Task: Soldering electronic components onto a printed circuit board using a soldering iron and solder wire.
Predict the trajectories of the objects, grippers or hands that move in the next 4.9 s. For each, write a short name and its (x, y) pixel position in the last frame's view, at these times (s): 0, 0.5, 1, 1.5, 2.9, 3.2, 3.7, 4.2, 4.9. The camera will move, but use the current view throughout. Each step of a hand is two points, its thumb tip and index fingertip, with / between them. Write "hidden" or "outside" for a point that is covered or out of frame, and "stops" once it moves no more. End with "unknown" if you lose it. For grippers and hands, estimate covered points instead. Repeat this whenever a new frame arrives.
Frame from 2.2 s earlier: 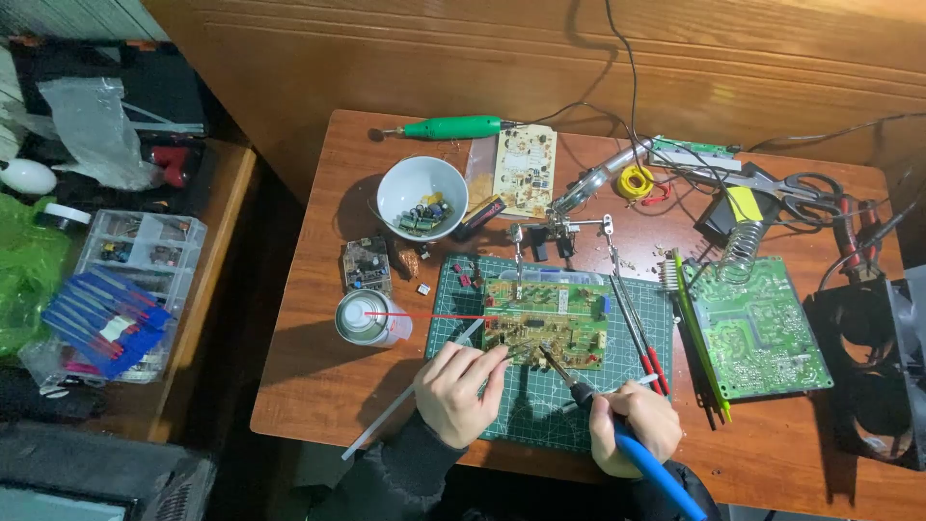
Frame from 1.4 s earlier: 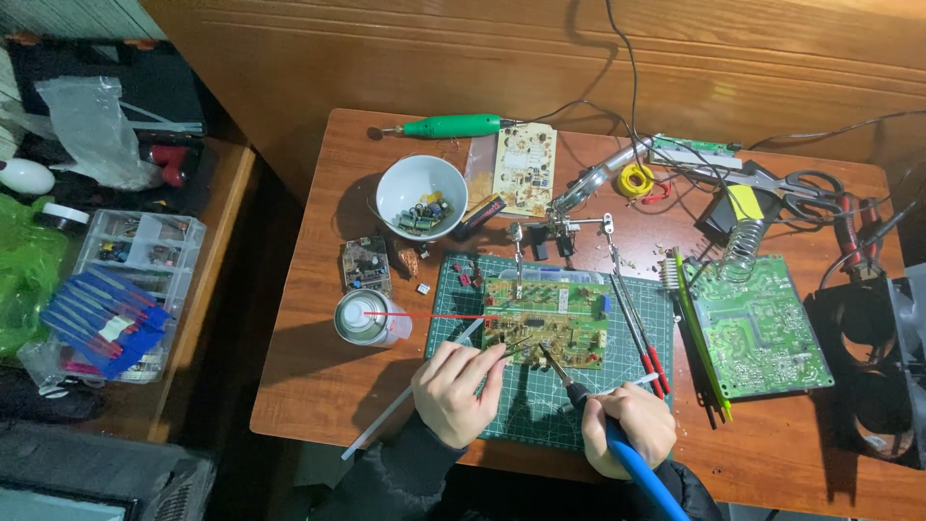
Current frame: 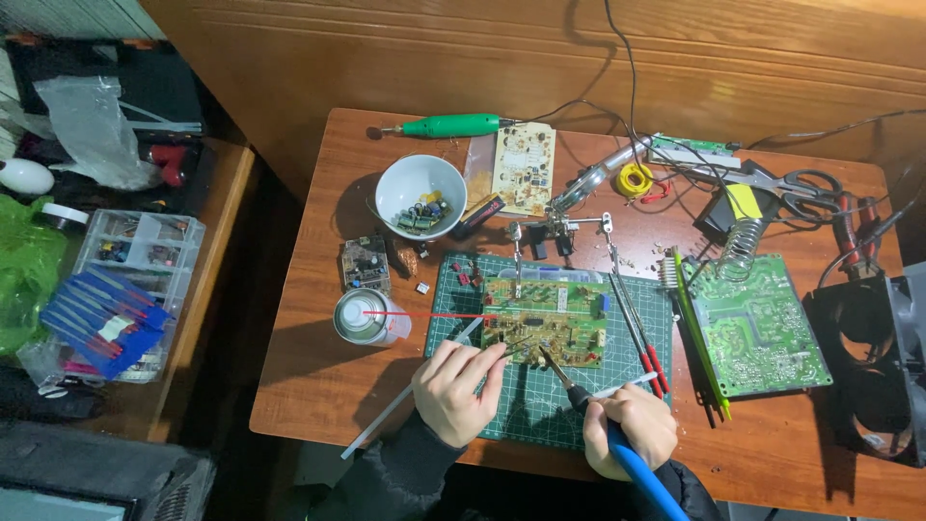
blue-handled soldering iron: (615, 439) (614, 437) (614, 438) (615, 444) (648, 440) (657, 438) (656, 438) (644, 443) (642, 444)
black tweezers: (506, 352) (507, 352) (507, 352) (504, 355) (489, 362) (492, 363) (509, 357) (492, 366) (501, 366)
left hand: (502, 358)/(503, 348) (502, 356)/(504, 348) (501, 357)/(503, 347) (502, 356)/(504, 348) (491, 368)/(482, 351) (499, 370)/(481, 377) (529, 391)/(494, 367) (537, 388)/(488, 373) (502, 375)/(497, 357)
right hand: (597, 399)/(601, 426) (595, 393)/(599, 422) (594, 393)/(594, 418) (595, 403)/(594, 424) (634, 396)/(627, 409) (644, 398)/(631, 400) (642, 399)/(631, 404) (623, 402)/(625, 420) (625, 405)/(622, 413)

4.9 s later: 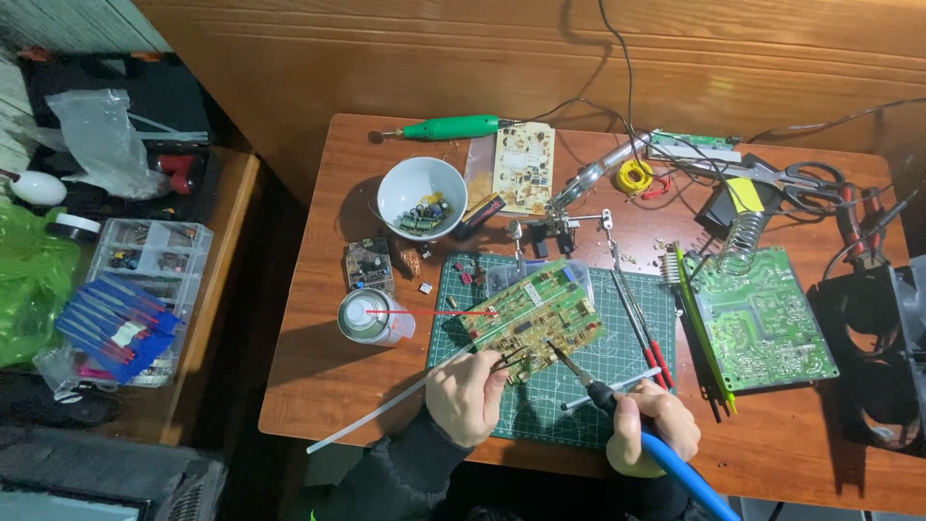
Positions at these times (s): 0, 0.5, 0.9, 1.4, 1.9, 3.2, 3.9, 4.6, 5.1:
black tweezers: (503, 363) (546, 389) (533, 397) (539, 387) (540, 387) (535, 386) stops
left hand: (505, 373)/(500, 355) (542, 401)/(544, 374) (545, 392)/(541, 383) (537, 390)/(532, 392) (539, 391)/(535, 387) (534, 389)/(534, 387) (533, 388)/(531, 384) (533, 388)/(532, 386) (533, 389)/(534, 378)
right hand: (627, 399)/(625, 408) (665, 410)/(656, 410) (663, 408)/(653, 411) (654, 408)/(647, 415) (654, 405)/(647, 412) (653, 401)/(646, 409) (649, 400)/(644, 411) (645, 397)/(640, 403) (641, 395)/(631, 399)

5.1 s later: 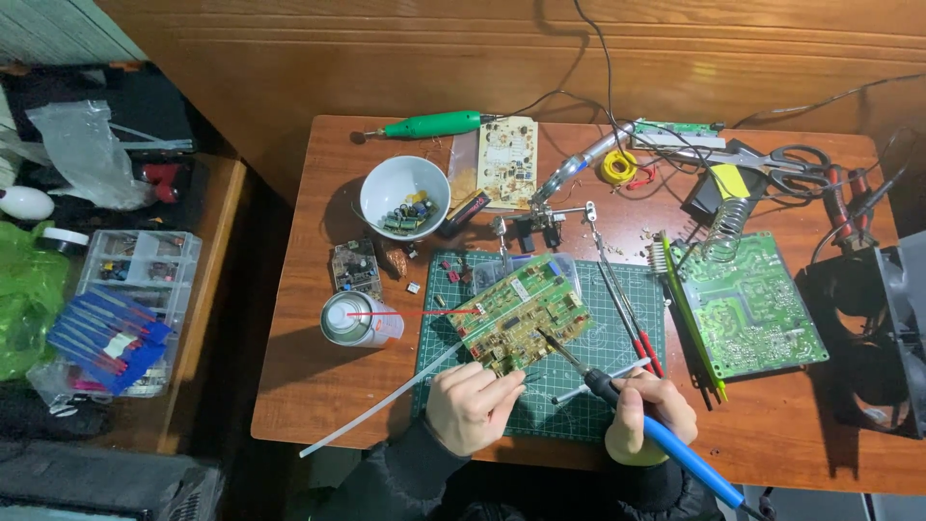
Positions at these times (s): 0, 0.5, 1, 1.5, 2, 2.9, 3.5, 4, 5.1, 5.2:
black tweezers: (522, 376) (523, 375) (522, 371) (517, 373) (503, 361) (516, 368) (511, 367) (505, 368) (496, 369) (497, 370)
left hand: (522, 384)/(522, 373) (522, 380)/(522, 368) (522, 381)/(522, 368) (520, 378)/(514, 373) (498, 364)/(499, 354) (511, 372)/(511, 368) (505, 373)/(506, 362) (507, 376)/(501, 358) (488, 361)/(493, 356) (491, 357)/(493, 357)

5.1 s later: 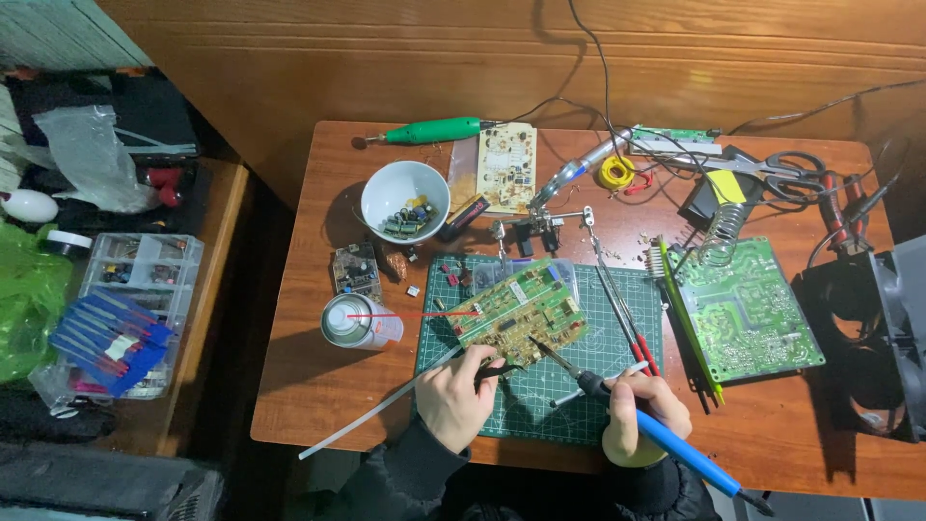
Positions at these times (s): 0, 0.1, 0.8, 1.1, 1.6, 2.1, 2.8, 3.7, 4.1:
black tweezers: (495, 372) (495, 373) (493, 377) (494, 381) (494, 384) (495, 390) (490, 389) (475, 355) (472, 367)
left hand: (486, 364)/(491, 359) (489, 361)/(491, 360) (494, 358)/(488, 362) (494, 358)/(487, 362) (497, 360)/(491, 364) (497, 364)/(491, 362) (492, 361)/(488, 358) (479, 337)/(479, 324) (484, 379)/(487, 347)
right hand: (620, 385)/(610, 391) (621, 385)/(610, 389) (622, 385)/(612, 389) (623, 384)/(613, 390) (622, 385)/(612, 391) (633, 389)/(618, 387) (648, 395)/(637, 377) (632, 387)/(623, 377) (640, 402)/(634, 382)

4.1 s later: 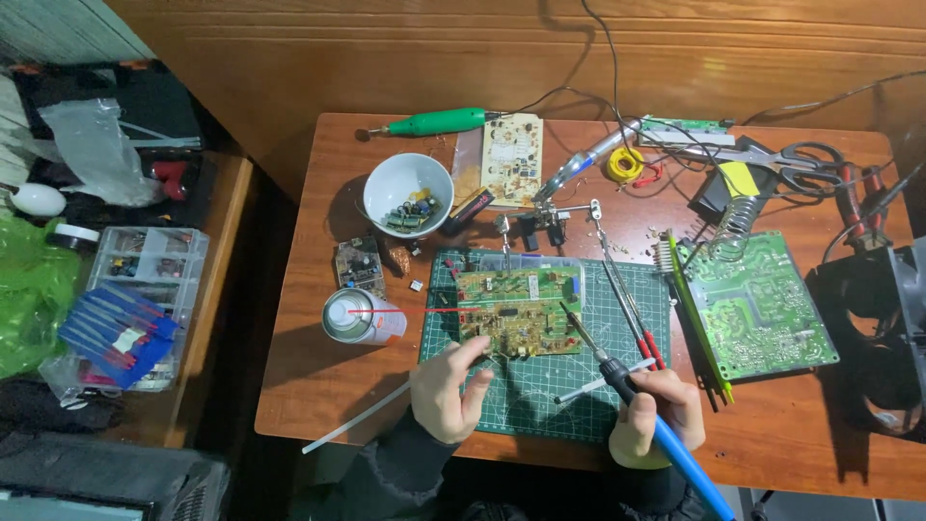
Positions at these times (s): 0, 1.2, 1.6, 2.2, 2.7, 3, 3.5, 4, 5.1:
black tweezers: (475, 363) (542, 380) (542, 380) (540, 379) (534, 373) (534, 374) (534, 376) (535, 384) (532, 384)
left hand: (487, 376)/(490, 344) (536, 378)/(530, 389) (536, 377)/(531, 391) (533, 378)/(532, 384) stops
right hand: (646, 400)/(639, 379) (644, 395)/(629, 380) (633, 385)/(620, 376) (631, 383)/(619, 376) (637, 387)/(624, 375) (643, 388)/(631, 376) (640, 389)/(628, 377) (622, 382)/(615, 379) (668, 415)/(636, 395)

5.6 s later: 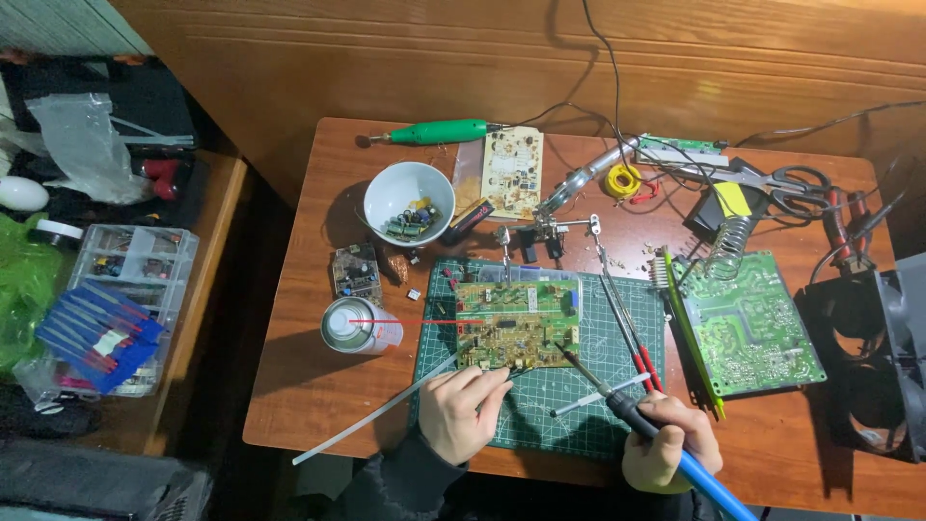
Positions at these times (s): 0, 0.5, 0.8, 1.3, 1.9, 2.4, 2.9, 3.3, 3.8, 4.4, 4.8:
black tweezers: (514, 375) (521, 369) (519, 370) (512, 367) (517, 376) (523, 391) (523, 392) (510, 389) (517, 391) stops
left hand: (508, 381)/(508, 371) (523, 368)/(524, 360) (515, 371)/(514, 362) (512, 364)/(511, 353) (518, 380)/(520, 371) (519, 390)/(518, 388) (520, 391)/(516, 392) (512, 387)/(511, 383) (517, 392)/(515, 386) (516, 392)/(516, 392) (518, 394)/(514, 394)
right hand: (675, 428)/(648, 409) (653, 407)/(644, 408) (657, 405)/(646, 407) (638, 396)/(630, 407) (658, 412)/(648, 421) (655, 408)/(645, 412) (666, 420)/(646, 409) (674, 427)/(646, 409) (668, 421)/(642, 407) (663, 413)/(643, 406) (662, 411)/(641, 405)

